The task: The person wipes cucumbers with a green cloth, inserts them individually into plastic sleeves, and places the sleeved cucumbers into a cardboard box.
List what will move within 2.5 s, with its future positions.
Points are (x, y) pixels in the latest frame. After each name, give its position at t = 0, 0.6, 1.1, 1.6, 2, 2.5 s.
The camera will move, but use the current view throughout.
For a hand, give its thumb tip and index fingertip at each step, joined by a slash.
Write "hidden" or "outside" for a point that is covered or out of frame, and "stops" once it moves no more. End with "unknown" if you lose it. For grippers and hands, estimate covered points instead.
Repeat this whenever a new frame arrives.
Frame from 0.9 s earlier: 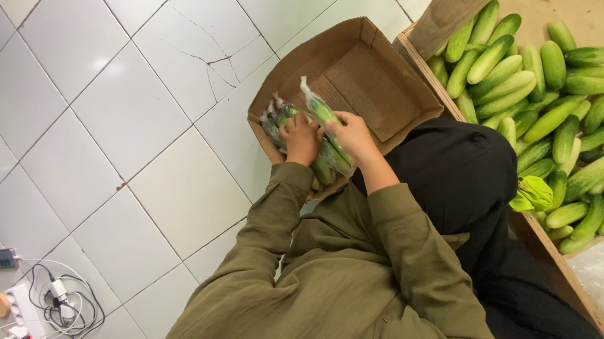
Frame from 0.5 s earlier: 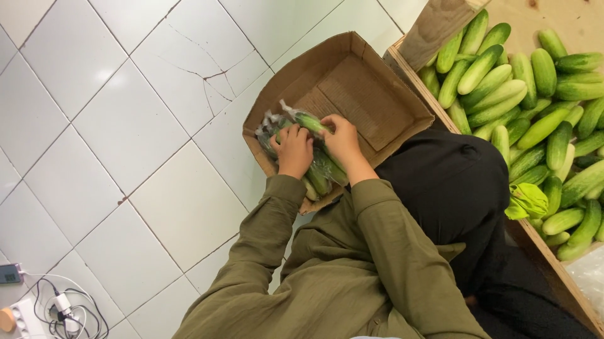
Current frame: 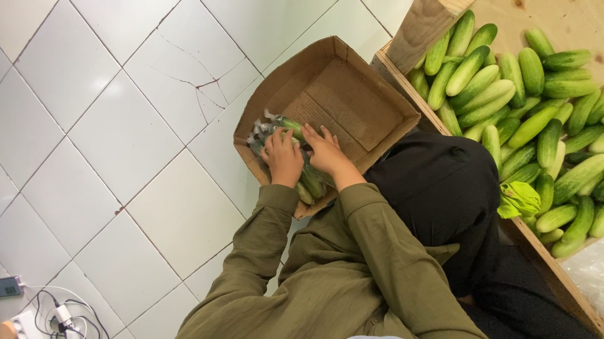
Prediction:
left hand: (295, 144)/(292, 134) (324, 150)/(322, 135) (506, 166)/(521, 159) (514, 156)/(513, 151) (535, 137)/(526, 112) (541, 141)/(530, 123)
right hand: (309, 152)/(303, 128) (324, 144)/(332, 117) (544, 203)/(555, 190) (507, 221)/(518, 213) stops

